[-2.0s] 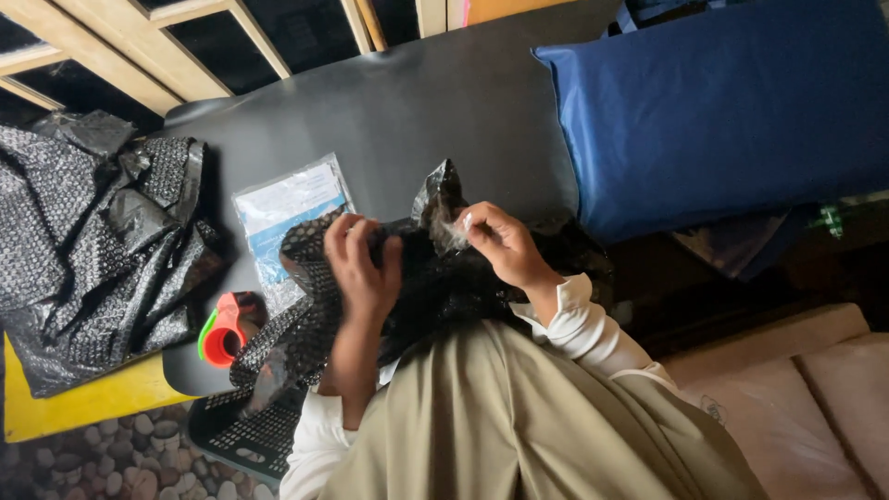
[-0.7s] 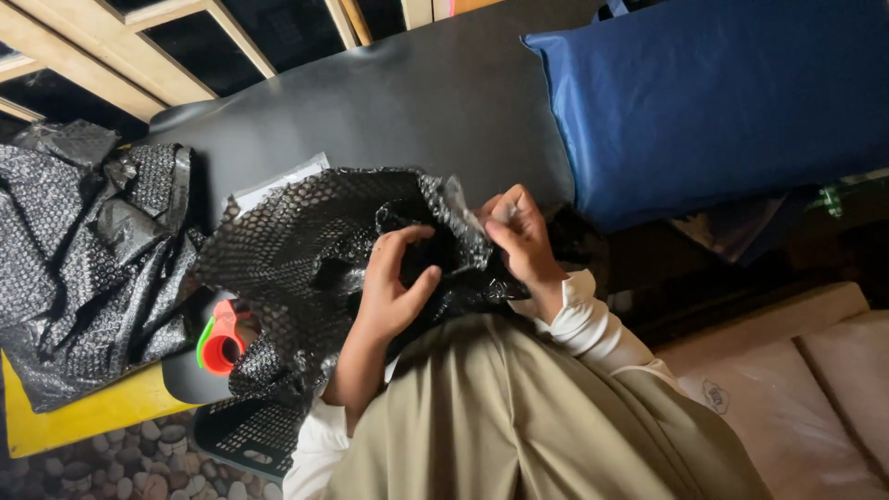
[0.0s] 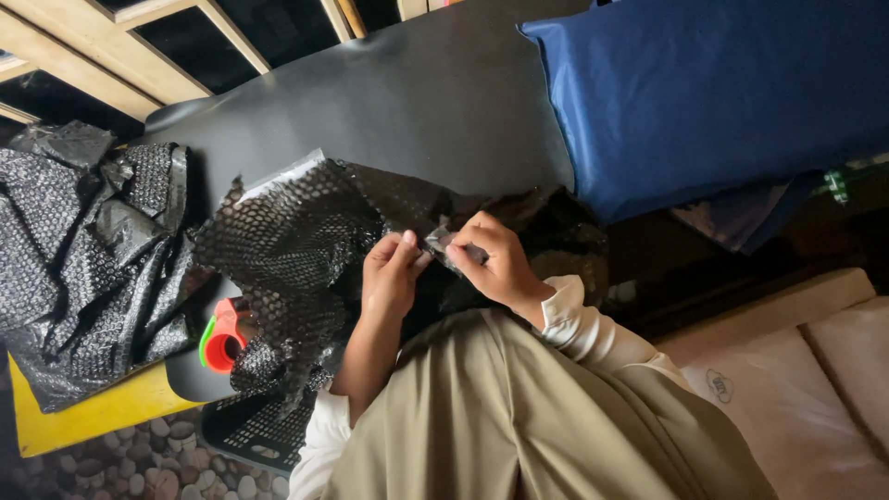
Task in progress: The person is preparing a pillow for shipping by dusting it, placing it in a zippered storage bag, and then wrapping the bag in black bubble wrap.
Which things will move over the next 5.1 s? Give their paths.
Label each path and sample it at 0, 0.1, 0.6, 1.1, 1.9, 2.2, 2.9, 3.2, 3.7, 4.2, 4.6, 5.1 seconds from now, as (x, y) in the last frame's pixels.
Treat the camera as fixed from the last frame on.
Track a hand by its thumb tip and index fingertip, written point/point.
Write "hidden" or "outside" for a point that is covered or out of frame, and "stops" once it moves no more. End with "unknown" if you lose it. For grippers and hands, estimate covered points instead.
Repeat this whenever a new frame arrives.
crumpled clear tape scrap: (442, 243) (443, 243) (456, 238) (449, 277) (437, 288) (433, 282) (427, 267) (430, 284) (428, 274) (429, 267) (424, 281) (426, 279)
left hand: (411, 234)/(411, 248) (405, 232)/(406, 246) (378, 233)/(385, 240) (405, 232)/(406, 226) (413, 253)/(405, 249) (403, 251)/(403, 258) (388, 242)/(399, 263) (403, 241)/(400, 270) (409, 247)/(404, 280) (392, 243)/(396, 272) (418, 231)/(415, 261) (401, 239)/(391, 245)
right hand: (451, 246)/(455, 253) (455, 244)/(465, 255) (478, 238)/(481, 253) (440, 248)/(428, 236) (427, 258)/(437, 268) (425, 260)/(432, 267) (425, 268)/(436, 279) (436, 274)/(440, 274) (430, 267)/(438, 274) (427, 276)/(442, 285) (436, 279)/(431, 281) (436, 285)/(431, 284)

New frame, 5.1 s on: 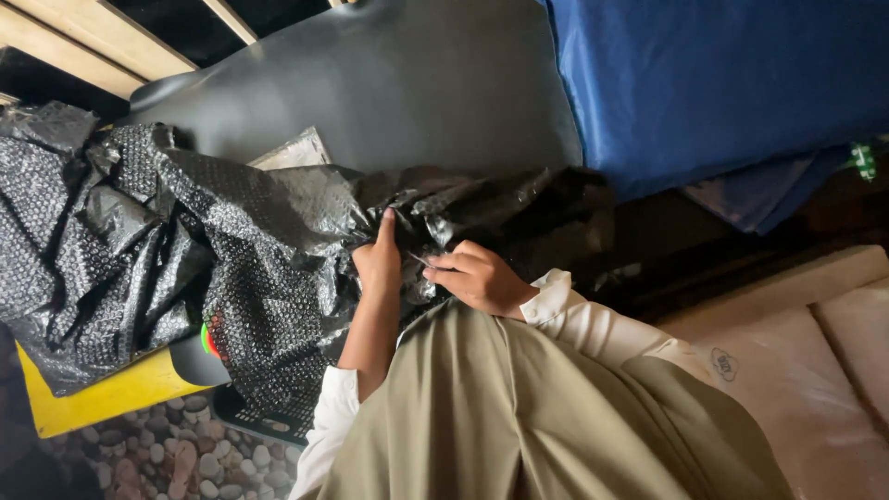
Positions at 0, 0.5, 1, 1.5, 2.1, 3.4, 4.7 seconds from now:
black bubble wrap sheet: (354, 233) (356, 234) (370, 233) (375, 227) (383, 237) (368, 245) (416, 193)
crumpled clear tape scrap: (422, 269) (431, 268) (416, 272) (404, 264) (386, 279) (393, 301) hidden
left hand: (397, 226)/(388, 231) (429, 237)/(411, 260) (393, 252)/(364, 247) (395, 263)/(400, 259) (370, 264)/(372, 264) (387, 352)/(372, 290) (338, 137)/(284, 97)
right hand: (434, 276)/(428, 275) (444, 270)/(443, 218) (446, 261)/(441, 252) (464, 247)/(463, 243) (488, 247)/(490, 241) (448, 267)/(434, 201) (644, 298)/(634, 291)

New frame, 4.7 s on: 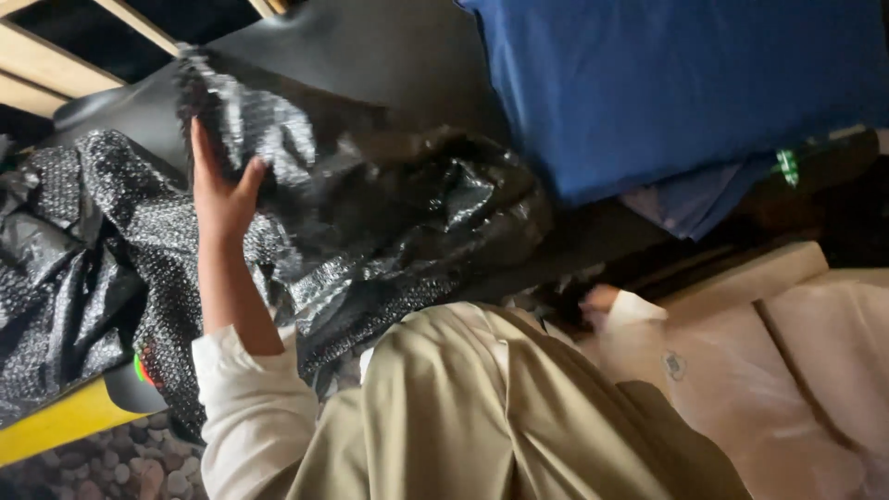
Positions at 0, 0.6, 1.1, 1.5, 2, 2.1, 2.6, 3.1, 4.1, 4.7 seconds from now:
black bubble wrap sheet: (347, 215) (312, 212) (341, 208) (357, 217) (285, 228) (233, 237) (203, 267) (245, 252) stops
pillow in blue storage bag: (681, 69) (681, 69) (681, 69) (681, 69) (681, 69) (681, 69) (681, 69) (675, 80) (627, 74) (598, 92)
left hand: (258, 162)/(194, 124) (292, 334)/(240, 320) (264, 333)/(223, 322) (178, 350)/(150, 355) outside outside outside (301, 305)/(265, 282) (513, 292)/(499, 264) (463, 176)/(457, 175)
right hand: (588, 309)/(579, 302) (427, 274)/(419, 261) (586, 190)/(616, 159) (546, 211)/(582, 221) (469, 213)/(476, 212) (466, 204)/(461, 202) (454, 276)/(465, 215) (539, 179)/(570, 166) (490, 207)/(495, 205) (790, 90)/(787, 109)

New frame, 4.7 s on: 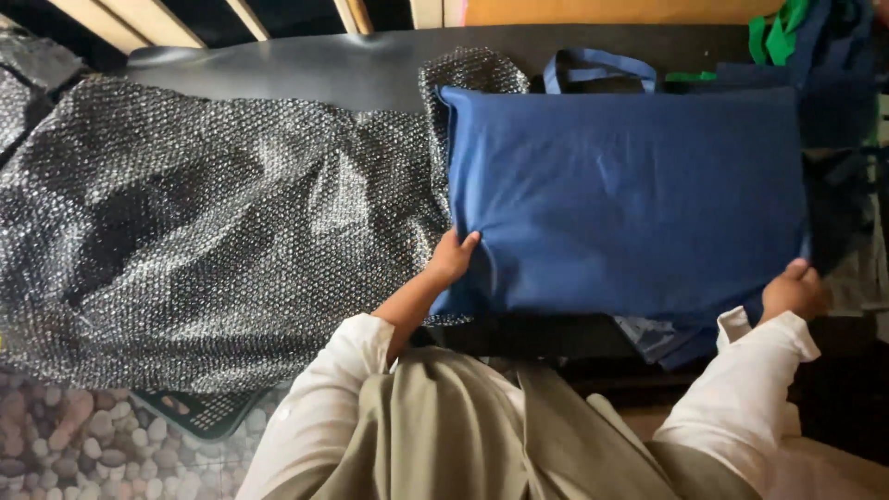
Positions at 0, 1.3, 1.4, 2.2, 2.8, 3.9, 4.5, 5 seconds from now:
black bubble wrap sheet: (236, 236) (236, 360) (269, 360) (577, 251) (598, 223) (598, 223) (191, 250) (529, 241)
pillow in blue storage bag: (625, 201) (248, 232) (259, 234) (374, 193) (346, 190) (380, 220) (328, 232) (336, 229)
left hand: (477, 233)/(472, 229) (136, 271)/(103, 265) (147, 271)/(121, 267) (266, 236)/(224, 238) (231, 240)/(195, 221) (192, 270)/(193, 267) (150, 341)/(148, 370) (198, 367)/(196, 353)
right hand: (806, 257)/(799, 272) (523, 233)/(556, 233) (538, 217)/(557, 214) (721, 253)/(751, 253) (552, 242)/(549, 249) (531, 264)/(551, 261) (312, 340)/(278, 293) (313, 329)/(280, 290)

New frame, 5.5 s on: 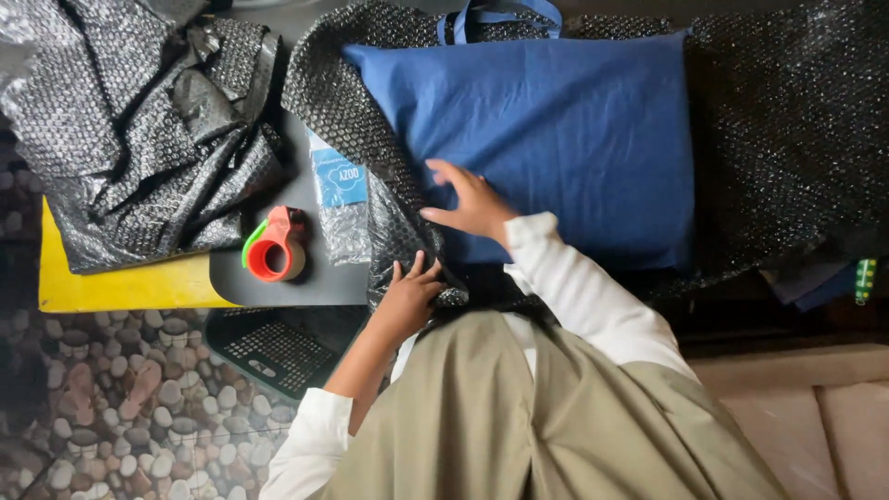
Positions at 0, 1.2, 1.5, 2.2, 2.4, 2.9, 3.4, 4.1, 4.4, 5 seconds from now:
black bubble wrap sheet: (736, 160) (744, 129) (750, 115) (763, 97) (768, 117) (761, 110) (768, 120) (794, 140) (806, 158) (811, 179)
pillow in blue storage bag: (535, 153) (553, 137) (560, 138) (560, 145) stops
left hand: (427, 310)/(443, 289) (457, 276)/(455, 216) (461, 276)/(460, 205) (327, 63)/(330, 87) (345, 40)/(333, 48) outside (442, 181)/(438, 138) (462, 198)/(441, 155) (468, 191)/(437, 152) (459, 194)/(435, 153)
right hand: (425, 214)/(430, 161) (417, 188)/(412, 175) (459, 175)/(463, 145) (449, 255)/(442, 173) (449, 251)/(443, 169) (448, 249)/(444, 163) (456, 252)/(448, 177) (700, 225)/(731, 194) (849, 260)/outside outside

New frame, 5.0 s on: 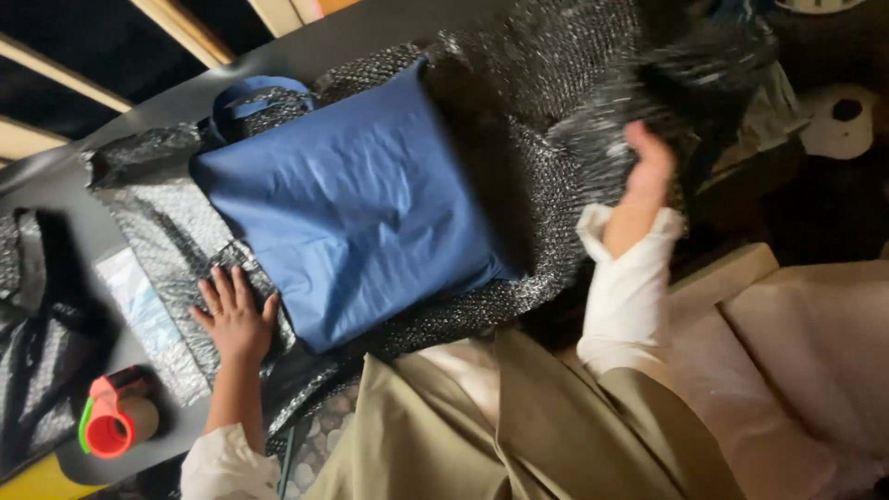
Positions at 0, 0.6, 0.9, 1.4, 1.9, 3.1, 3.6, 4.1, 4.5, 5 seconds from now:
black bubble wrap sheet: (556, 174) (355, 212) (328, 218) (322, 232) (320, 242) (316, 219) (316, 218) (323, 220) (323, 234) (323, 235)
left hand: (276, 296)/(235, 268) (207, 318)/(242, 270) (237, 294)/(226, 269) (227, 303)/(223, 302) (218, 304)/(214, 310) (256, 309)/(211, 287) (257, 305)/(212, 283) (222, 297)/(204, 287) (211, 293)/(217, 290) (211, 289)/(208, 294)
right hand: (608, 110)/(615, 116) (341, 362)/(351, 347) (323, 378)/(325, 361) (346, 391)/(321, 391) (299, 354)/(277, 340) (425, 61)/(448, 50) (382, 40)/(388, 40) (263, 279)/(245, 266) (251, 280)/(245, 277) (266, 309)/(242, 288)

